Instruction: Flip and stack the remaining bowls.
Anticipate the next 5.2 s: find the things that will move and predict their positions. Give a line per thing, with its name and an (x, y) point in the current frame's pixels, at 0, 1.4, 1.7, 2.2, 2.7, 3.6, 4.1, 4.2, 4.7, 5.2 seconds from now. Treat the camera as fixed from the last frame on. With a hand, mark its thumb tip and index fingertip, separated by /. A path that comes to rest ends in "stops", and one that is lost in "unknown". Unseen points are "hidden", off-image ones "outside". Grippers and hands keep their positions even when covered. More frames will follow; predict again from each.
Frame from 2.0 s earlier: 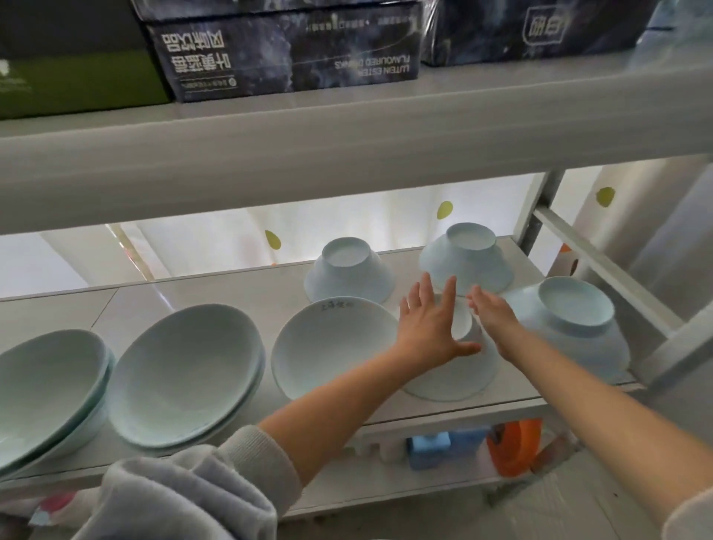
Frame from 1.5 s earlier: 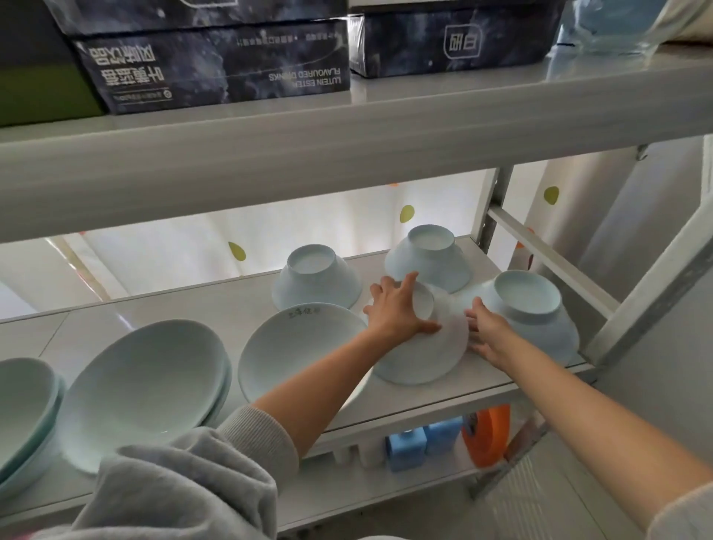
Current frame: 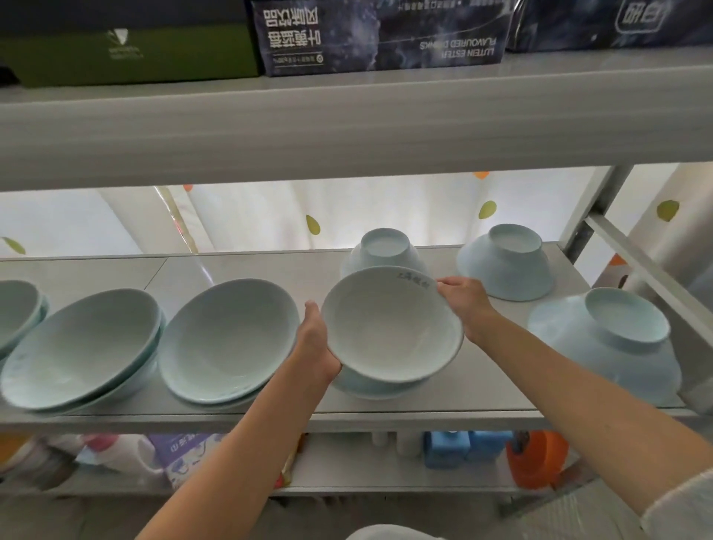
pale blue bowl: (391, 325) (385, 337) stops
pale blue bowl: (384, 252) (379, 256) (391, 255) (405, 255) (454, 227) (529, 292) (520, 298) (530, 296) (577, 296) (577, 296)
pale blue bowl: (613, 340) (613, 340) (613, 340) (613, 340) (613, 340) (613, 340) (613, 340) (613, 340) (610, 353) (595, 343)
left hand: (311, 299)/(341, 305) (402, 266)/(391, 253) (376, 260)/(381, 248) (380, 252)/(383, 253) (431, 217)/(428, 217) (471, 235)/(478, 270) (476, 262)/(443, 276) (498, 263)/(469, 250) (643, 364)/(640, 287) (627, 344)/(633, 277)
right hand: (435, 288)/(425, 289) (428, 288)/(414, 296) (458, 289)/(456, 295) (489, 288)/(484, 296) (517, 283)/(492, 300) (536, 334)/(536, 323) (534, 334)/(533, 330) (541, 327)/(536, 330) (603, 384)/(578, 383) (623, 392)/(606, 390)

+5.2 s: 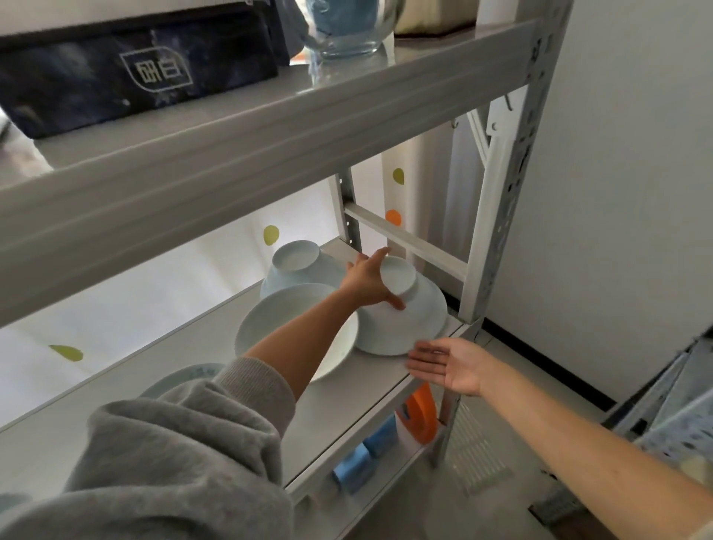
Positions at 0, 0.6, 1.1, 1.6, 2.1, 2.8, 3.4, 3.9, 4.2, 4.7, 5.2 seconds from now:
pale blue bowl: (398, 306) (388, 290) (381, 287) (385, 258) (292, 261) (294, 315) (310, 332) stops
pale blue bowl: (299, 265) (299, 265) (299, 265) (299, 265) (299, 265) (299, 265) (299, 265) (323, 261) (304, 231) (320, 204) (280, 276)
left hand: (405, 305)/(386, 248) (393, 285)/(369, 238) (371, 279)/(354, 241) (367, 263)/(347, 224) (209, 238)/(269, 245) (224, 316)/(228, 321) (312, 257)/(276, 235) (329, 254)/(300, 243) (313, 219)/(281, 201) (315, 201)/(262, 187) (255, 333)/(242, 311)
right hand: (421, 345)/(412, 348) (408, 301)/(411, 294) (403, 296)/(400, 289) (401, 250)/(399, 243) (355, 293)/(338, 283) (364, 336)/(346, 332) (368, 290)/(350, 264) (388, 265)/(371, 241) (380, 256)/(364, 238) (336, 200)/(319, 198) (330, 259)/(324, 234)

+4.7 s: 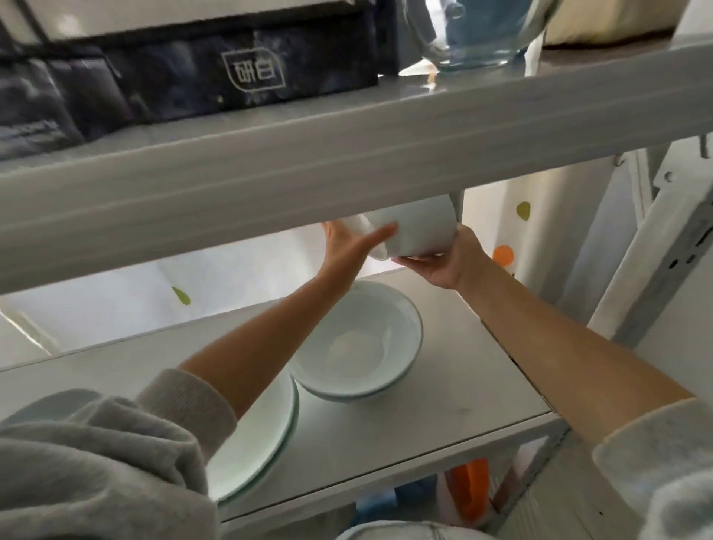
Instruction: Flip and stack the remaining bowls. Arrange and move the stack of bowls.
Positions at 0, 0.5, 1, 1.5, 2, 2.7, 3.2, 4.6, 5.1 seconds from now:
pale blue bowl: (356, 397) (356, 397) (356, 397) (356, 397) (356, 397) (356, 397) (365, 388) (407, 308) (399, 303)
pale blue bowl: (356, 340) (356, 340) (356, 340) (356, 340) (356, 340) (356, 340) (363, 380) (406, 297) (399, 293)
pale blue bowl: (410, 226) (329, 298) (335, 325) (337, 327) (342, 328) (352, 319) (355, 320) (398, 258) (396, 259)
left hand: (400, 223)/(354, 197) (301, 340)/(301, 312) (294, 365)/(290, 356) (290, 358)/(292, 359) (300, 345)/(277, 314) (324, 340)/(311, 309) (322, 333)/(309, 314) (358, 271)/(331, 263) (204, 324)/(201, 339)
right hand: (429, 225)/(412, 219) (404, 286)/(407, 258) (400, 304)/(397, 275) (399, 311)/(396, 279) (402, 313)/(402, 281) (403, 304)/(407, 268) (384, 326)/(385, 337) (421, 271)/(420, 275) (276, 396)/(289, 396)

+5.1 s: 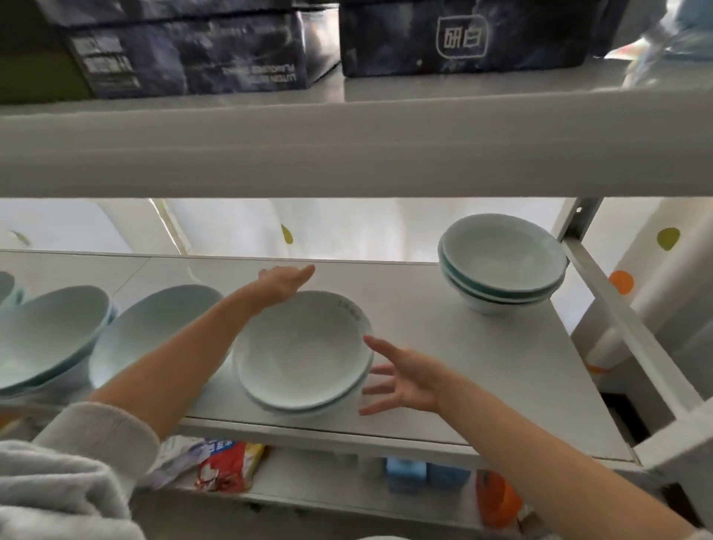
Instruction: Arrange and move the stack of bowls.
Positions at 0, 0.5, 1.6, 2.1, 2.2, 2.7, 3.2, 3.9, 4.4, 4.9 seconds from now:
pale blue bowl: (303, 349) (303, 350) (540, 376) (511, 364) stops
pale blue bowl: (303, 410) (310, 408) (520, 426) (492, 410) stops
stack of two pale blue bowls: (150, 332) (150, 332) (150, 332) (150, 332) (150, 332) (172, 347) (307, 346) (369, 351) (376, 352) (376, 352)
left hand: (309, 264)/(301, 276) (299, 278)/(305, 313) (417, 281)/(415, 302) (161, 281)/(173, 285) (144, 289)/(141, 303) (148, 289)/(156, 308) (273, 278)/(282, 306) (325, 285)/(329, 306) (146, 274)/(153, 280) outside
right hand: (359, 344)/(364, 349) (331, 370)/(340, 369) (594, 398)/(553, 398) (218, 370)/(268, 369) (195, 359)/(239, 362) (168, 364)/(197, 355) (309, 369)/(319, 365) (327, 416)/(343, 395) (178, 405)/(227, 372) (43, 360)/(106, 337)

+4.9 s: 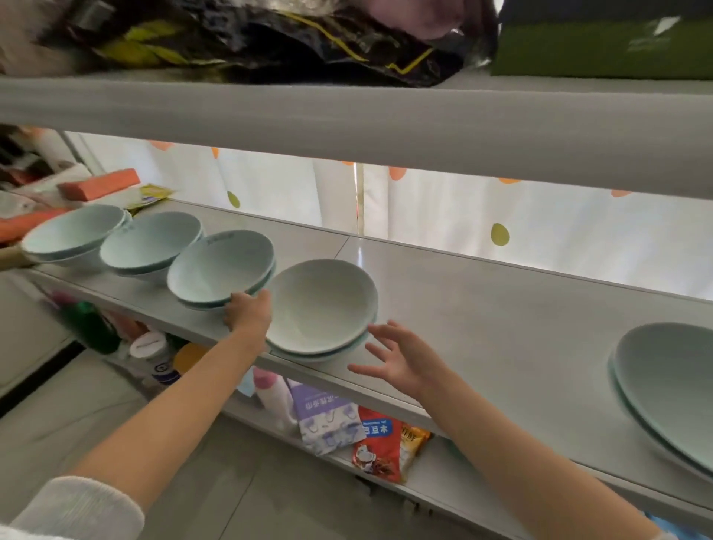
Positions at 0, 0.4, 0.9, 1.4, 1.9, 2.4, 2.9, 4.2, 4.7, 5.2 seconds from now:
stack of two pale blue bowls: (321, 308) (320, 307) (448, 268) (614, 268) (643, 284) (664, 297) stops
stack of two pale blue bowls: (221, 271) (221, 271) (221, 271) (221, 271) (221, 271) (221, 271) (221, 271) (221, 271) (237, 270) (388, 261)
left hand: (265, 291)/(253, 300) (261, 287)/(271, 306) (393, 243)/(400, 255) (558, 222)/(581, 239) (584, 231)/(605, 259) (605, 262)/(631, 272) (586, 237)/(570, 262) (179, 254)/(160, 271) (196, 261)/(203, 269) (348, 240)/(357, 246)
right hand: (362, 336)/(378, 319) (346, 322)/(350, 307) (493, 279)/(496, 275) (699, 258)/(694, 273) outside/(706, 289) outside outside (278, 256)/(288, 274) (267, 254)/(269, 269) (427, 251)/(415, 266)

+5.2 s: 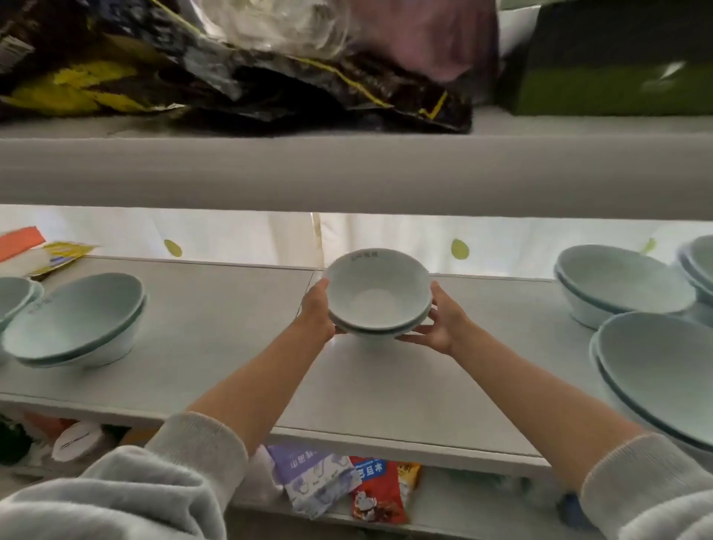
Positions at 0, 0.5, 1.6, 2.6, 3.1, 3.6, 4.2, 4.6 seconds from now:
stack of two pale blue bowls: (378, 293) (493, 285) (500, 285) stops
stack of two pale blue bowls: (76, 321) (76, 321) (76, 321) (51, 310) (152, 302) (357, 361) (529, 411) (546, 387)
left hand: (336, 277)/(343, 282) (450, 267)/(465, 274) (284, 248)/(280, 246) (15, 305)/(11, 320) (124, 300)/(122, 299) (308, 317)/(314, 323) (459, 329)/(467, 343) (491, 307)/(500, 328)
right hand: (420, 278)/(408, 294) (552, 274)/(530, 290) (402, 312)/(390, 326) (152, 277)/(132, 304) (255, 274)/(232, 299) (465, 336)/(422, 356) (657, 410)/(574, 413) (667, 394)/(590, 394)

